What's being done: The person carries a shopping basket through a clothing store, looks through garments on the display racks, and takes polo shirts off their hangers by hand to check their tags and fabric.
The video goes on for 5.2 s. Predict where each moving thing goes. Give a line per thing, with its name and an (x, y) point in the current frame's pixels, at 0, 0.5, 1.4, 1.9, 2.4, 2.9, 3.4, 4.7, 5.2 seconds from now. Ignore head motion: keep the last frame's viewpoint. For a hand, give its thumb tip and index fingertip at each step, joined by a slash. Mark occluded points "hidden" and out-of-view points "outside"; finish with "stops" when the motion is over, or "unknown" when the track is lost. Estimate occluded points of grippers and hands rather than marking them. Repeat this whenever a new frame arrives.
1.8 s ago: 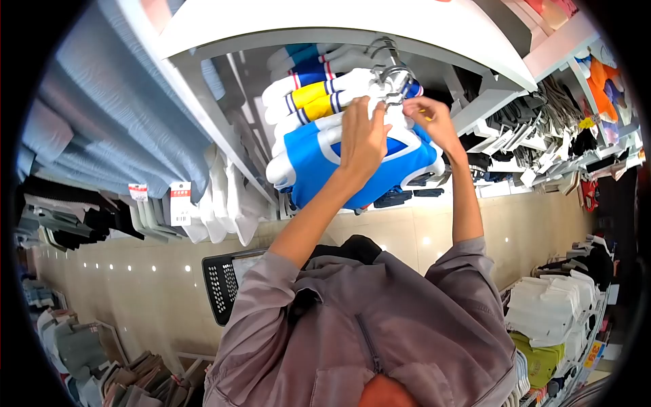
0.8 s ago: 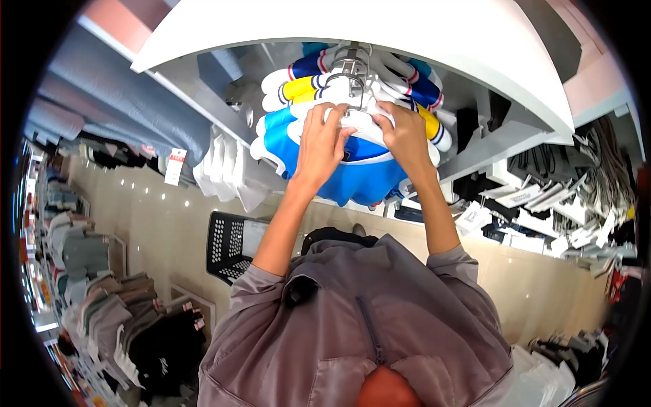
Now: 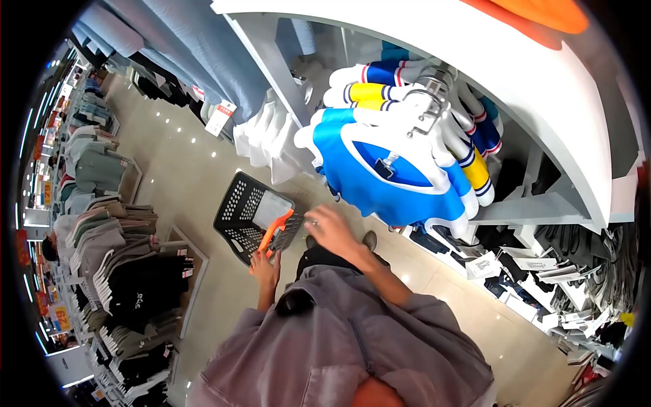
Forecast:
black shopping basket with orange handle: (257, 219) (247, 219) (207, 193) (192, 179) (179, 168) (172, 161) (168, 151) (161, 130) (163, 128)
left hand: (280, 254)/(263, 250) (266, 252)/(263, 256) (213, 216)/(210, 219) (190, 199)/(187, 202) (172, 185)/(170, 189) (163, 177)/(161, 182) (157, 165)/(155, 169) (144, 145)/(142, 147) (145, 144)/(143, 146)
right hand: (309, 225)/(308, 217) (263, 253)/(263, 237) (211, 216)/(212, 204) (190, 200)/(191, 188) (173, 188)/(176, 177) (163, 179)/(164, 170) (156, 166)/(159, 156) (143, 144)/(148, 138) (144, 144)/(150, 138)

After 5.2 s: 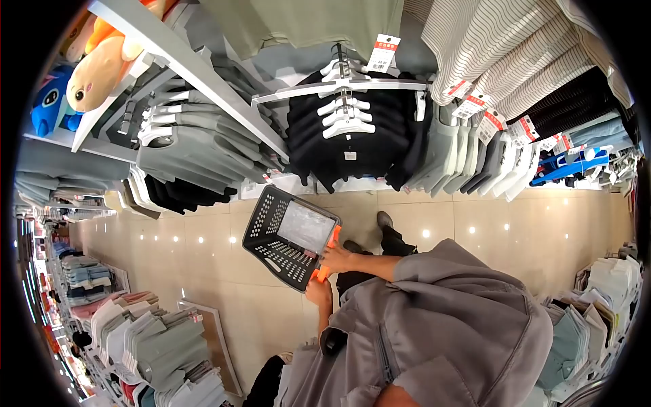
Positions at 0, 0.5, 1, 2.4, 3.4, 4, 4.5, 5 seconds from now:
black shopping basket with orange handle: (291, 236) (294, 234) (298, 232) (304, 222) (262, 222) (260, 219) (270, 217) (279, 217)
left hand: (323, 277)/(319, 282) (328, 271)/(322, 275) (334, 262)/(326, 268) (327, 247)/(321, 254) (291, 236)/(290, 243) stops
right hand: (328, 279)/(324, 262) (331, 273)/(317, 251) (334, 266)/(327, 253) (329, 245)/(323, 235) (291, 233)/(283, 221) (330, 177)/(332, 177) (417, 107)/(430, 104) (435, 109)/(441, 106)

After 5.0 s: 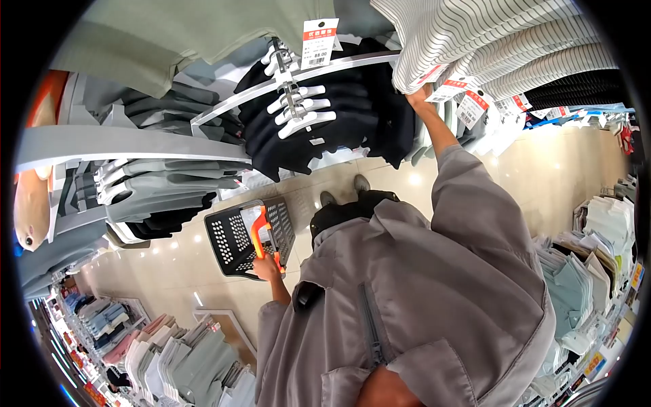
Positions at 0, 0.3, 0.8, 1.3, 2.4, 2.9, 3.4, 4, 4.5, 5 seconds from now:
black shopping basket with orange handle: (249, 238) (255, 237) (263, 238) (262, 252) (348, 245) (404, 233) (452, 216) (500, 198) (534, 191) (545, 182)
left hand: (265, 255)/(263, 259) (267, 253)/(265, 256) (269, 252)/(266, 257) (264, 240)/(270, 258) (353, 241)/(345, 255) (419, 214)/(408, 230) (461, 193)/(454, 210) (502, 187)/(496, 203) (538, 178)/(530, 192) (549, 165)/(542, 177)
right hand: (399, 79)/(406, 73) (401, 98)/(407, 96) (415, 214)/(416, 214) (414, 245)/(414, 244) (469, 259)/(466, 258) (477, 261)/(474, 260) (508, 240)/(505, 239) (544, 211)/(541, 212) (555, 216)/(552, 217) (560, 210)/(557, 211)

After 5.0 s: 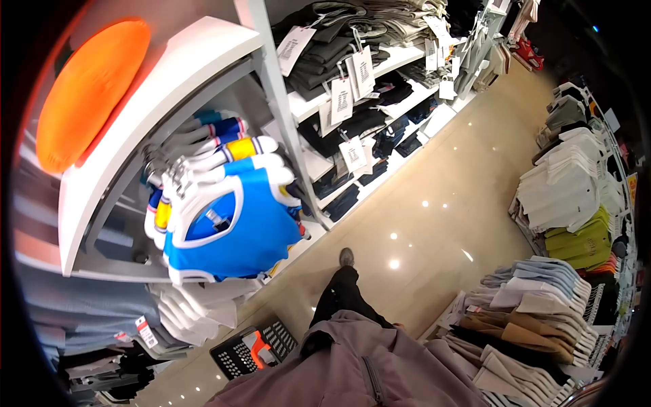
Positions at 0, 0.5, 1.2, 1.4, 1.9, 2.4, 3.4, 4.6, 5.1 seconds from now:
black shopping basket with orange handle: (253, 353) (272, 324) (309, 288) (326, 268) (358, 247) (388, 226) (431, 178) (446, 162) (451, 154)
left hand: (264, 325)/(270, 339) (281, 304)/(288, 322) (318, 275)/(327, 297) (332, 256)/(339, 279) (365, 234)/(371, 250) (398, 215)/(389, 215) (433, 175)/(431, 181) (451, 154)/(454, 158) (455, 149)/(457, 154)
right hand: (392, 321)/(392, 322) (397, 250)/(396, 253) (382, 181)/(382, 185) (396, 176)/(396, 179) (424, 170)/(424, 174) (446, 177)/(446, 181) (471, 152)/(470, 155) (484, 147)/(483, 150) (480, 133)/(480, 136)

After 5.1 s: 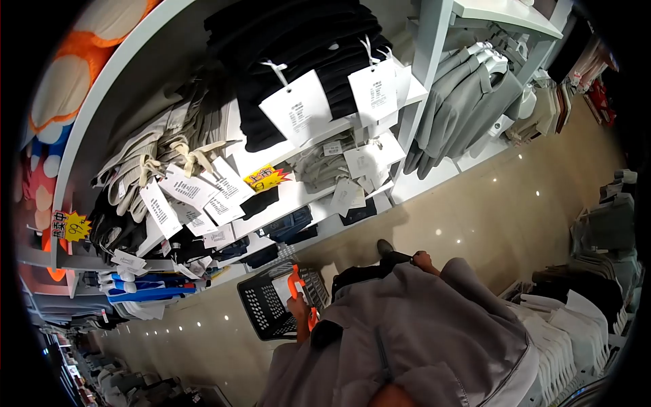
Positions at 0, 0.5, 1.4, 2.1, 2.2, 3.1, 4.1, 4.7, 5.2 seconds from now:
black shopping basket with orange handle: (282, 301) (320, 285) (373, 291) (408, 267) (413, 255) (446, 222) (518, 180) stops
gray polo shirt on white hanger: (484, 110) (484, 110) (484, 110) (484, 110) (484, 110) (484, 110) (506, 102) (505, 100) (517, 115)
left hand: (300, 294)/(302, 300) (329, 285)/(318, 286) (391, 290)/(383, 302) (427, 252)/(419, 261) (428, 245)/(420, 254) (443, 230)/(435, 231) (506, 73)/(500, 59) (511, 67)/(505, 56) (523, 88)/(517, 77)
right hand: (412, 257)/(413, 258) (432, 245)/(431, 247) (471, 260)/(470, 259) (497, 241)/(496, 242) (499, 234)/(498, 235) (505, 206)/(503, 208) (521, 71)/(519, 60) (516, 67)/(515, 58) (531, 78)/(528, 70)

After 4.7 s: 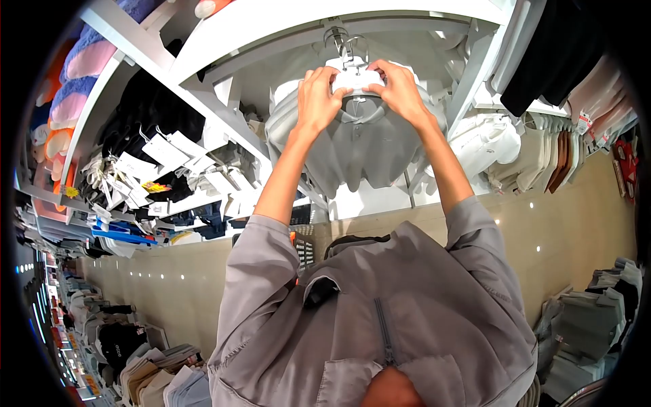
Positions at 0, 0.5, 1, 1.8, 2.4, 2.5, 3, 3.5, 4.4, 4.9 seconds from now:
gray polo shirt on white hanger: (359, 137) (371, 159) (370, 169) (372, 172) (365, 167) (366, 168) (361, 181) (354, 178) (359, 172) (371, 160)
left hand: (349, 89)/(338, 76) (373, 120)/(370, 103) (371, 135)/(369, 118) (375, 139)/(376, 121) (373, 127)/(366, 105) (379, 129)/(372, 108) (366, 132)/(361, 116) (351, 127)/(344, 108) (359, 127)/(357, 109) (362, 126)/(357, 110)
right hand: (367, 88)/(373, 72) (383, 103)/(387, 90) (378, 101)/(385, 100) (366, 103)/(383, 100) (376, 154)/(375, 148) (373, 151)/(373, 147) (371, 167)/(371, 156) (371, 172)/(365, 161) (381, 163)/(383, 153) (384, 174)/(375, 171)

